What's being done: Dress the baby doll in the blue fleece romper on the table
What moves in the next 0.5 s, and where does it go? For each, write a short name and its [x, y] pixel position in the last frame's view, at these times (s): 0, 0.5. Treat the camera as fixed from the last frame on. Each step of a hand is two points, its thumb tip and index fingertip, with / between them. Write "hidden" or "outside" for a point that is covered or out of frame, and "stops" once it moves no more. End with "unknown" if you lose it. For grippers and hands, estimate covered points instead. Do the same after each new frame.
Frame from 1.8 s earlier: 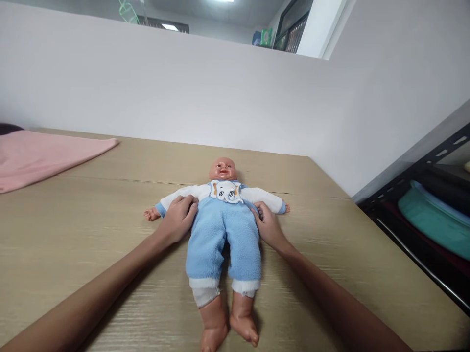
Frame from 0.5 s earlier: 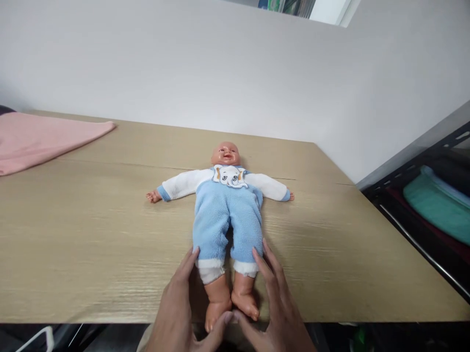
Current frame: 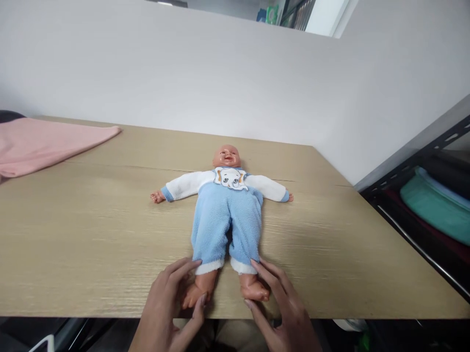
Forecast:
left hand: [199, 292]/[198, 262] [230, 211]/[227, 192]
right hand: [257, 292]/[255, 262] [281, 207]/[286, 188]

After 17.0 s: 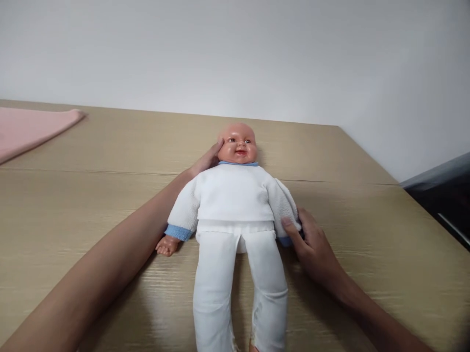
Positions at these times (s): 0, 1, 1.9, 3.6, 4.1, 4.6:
baby doll: [236, 207] [237, 208] [236, 208] [237, 229] stops
left hand: [223, 135]/[245, 147] [226, 140]/[243, 150] [226, 139]/[242, 150] outside unknown

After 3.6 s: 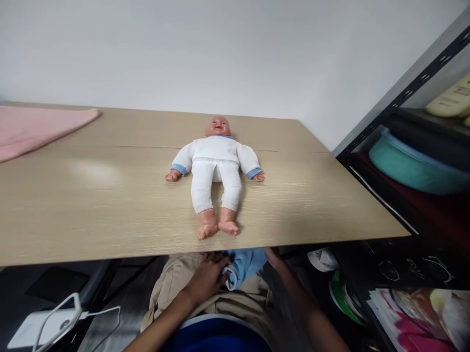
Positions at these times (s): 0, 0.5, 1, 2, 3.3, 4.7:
blue fleece romper: [245, 265] [247, 313] [231, 301] [214, 298] [219, 268] [213, 239]
left hand: [227, 274]/[233, 264] [236, 333]/[244, 304] [214, 285]/[221, 281] [204, 276]/[207, 260] unknown

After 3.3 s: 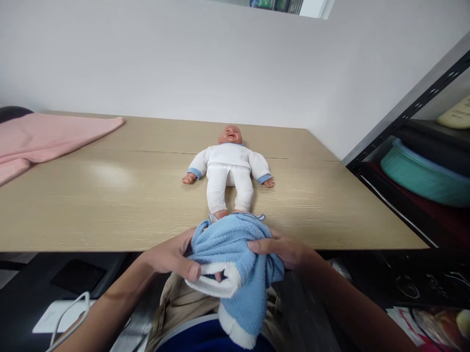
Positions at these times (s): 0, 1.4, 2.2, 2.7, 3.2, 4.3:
blue fleece romper: [236, 264] [227, 239] [229, 208] [226, 195] [232, 197] [240, 193]
right hand: [246, 249]/[227, 237] [223, 225]/[224, 206] [230, 207]/[227, 193] [233, 187]/[230, 179] [244, 172]/[237, 168] [252, 200]/[247, 198]

